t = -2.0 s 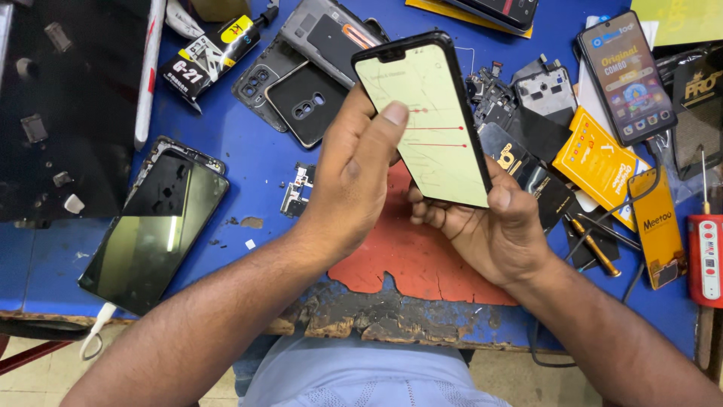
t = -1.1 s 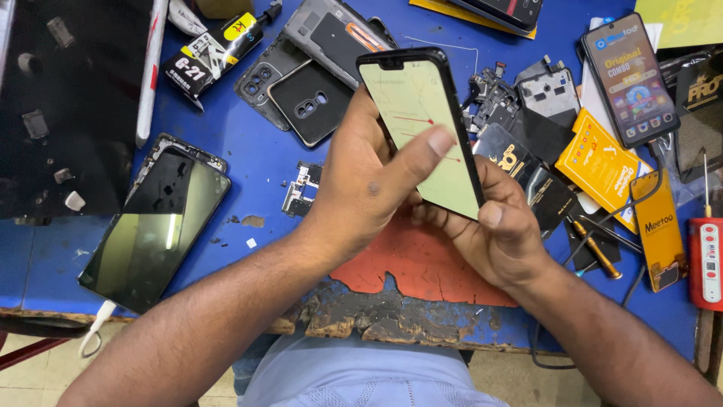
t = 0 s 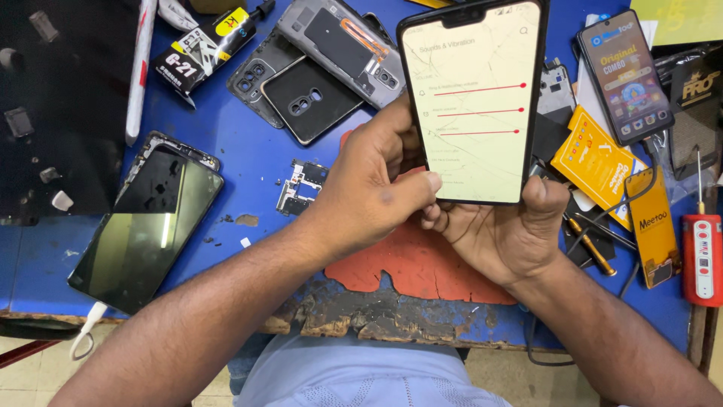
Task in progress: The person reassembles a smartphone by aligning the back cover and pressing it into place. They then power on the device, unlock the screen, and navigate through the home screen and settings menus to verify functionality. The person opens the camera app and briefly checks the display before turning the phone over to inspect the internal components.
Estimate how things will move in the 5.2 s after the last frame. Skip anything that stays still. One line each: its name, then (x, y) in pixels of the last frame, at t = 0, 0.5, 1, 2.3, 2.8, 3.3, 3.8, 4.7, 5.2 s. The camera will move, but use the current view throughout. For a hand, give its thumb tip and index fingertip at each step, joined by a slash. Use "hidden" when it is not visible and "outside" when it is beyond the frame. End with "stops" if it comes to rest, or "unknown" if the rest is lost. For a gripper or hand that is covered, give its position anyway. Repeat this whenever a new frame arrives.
left hand: (434, 176)/(453, 97) (427, 122)/(460, 109) (432, 167)/(456, 119) (425, 184)/(454, 113) (421, 183)/(451, 115) (429, 176)/(455, 115) (427, 185)/(457, 107) (443, 161)/(455, 129) (437, 173)/(452, 125)
right hand: (540, 179)/(455, 149) (536, 179)/(448, 160) (538, 179)/(448, 156) (535, 179)/(452, 161) (535, 179)/(450, 165) (531, 181)/(447, 160) stops

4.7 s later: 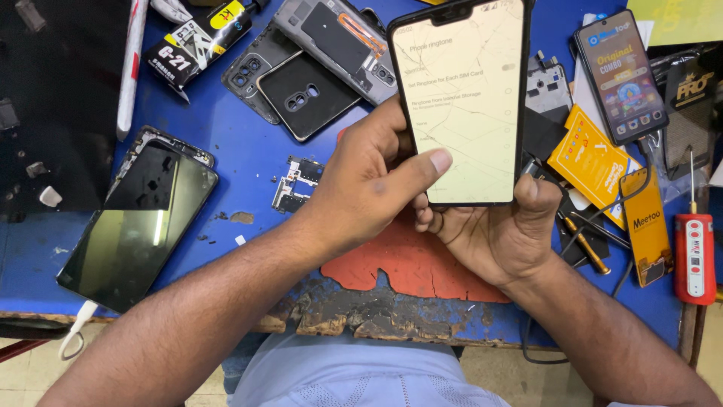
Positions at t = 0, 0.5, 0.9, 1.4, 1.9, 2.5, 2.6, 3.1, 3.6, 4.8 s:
black smartphone with cracked screen and open back: (462, 104) (462, 106) (440, 109) (416, 153) (420, 167) (417, 161) (416, 159) (434, 158) (457, 178) (457, 187)
left hand: (441, 158)/(453, 126) (435, 171)/(451, 122) (475, 204)/(448, 81) (478, 235)/(461, 95) (482, 247)/(468, 119) (476, 241)/(460, 110) (478, 241)/(456, 99) (477, 233)/(449, 95) (485, 258)/(462, 99) (472, 262)/(461, 128)
right hand: (530, 179)/(441, 152) (531, 182)/(443, 155) (510, 200)/(483, 158) (474, 243)/(533, 160) (482, 256)/(518, 171) (472, 244)/(520, 164) (467, 239)/(513, 161) (473, 232)/(505, 159) (461, 244)/(477, 179) (457, 261)/(467, 198)

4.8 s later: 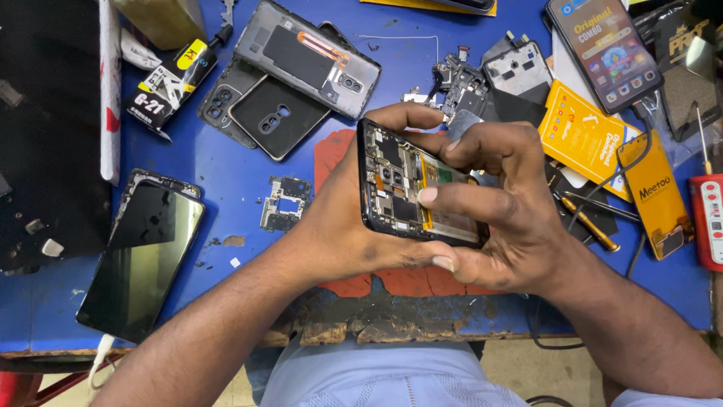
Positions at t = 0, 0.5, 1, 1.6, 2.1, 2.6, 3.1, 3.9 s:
black smartphone with cracked screen and open back: (423, 188) (419, 193) (418, 194) (413, 190) (415, 193) (417, 194) (420, 193) (404, 162)
left hand: (446, 262)/(422, 125) (441, 272)/(424, 131) (443, 278)/(423, 130) (443, 277)/(422, 126) (441, 286)/(422, 128) (446, 279)/(426, 122) (445, 272)/(424, 123) (430, 220)/(400, 82)
right hand: (433, 262)/(432, 198) (425, 264)/(427, 204) (423, 266)/(423, 212) (423, 264)/(425, 220) (430, 285)/(425, 230) (422, 269)/(426, 209) (429, 263)/(430, 183) (435, 234)/(440, 147)

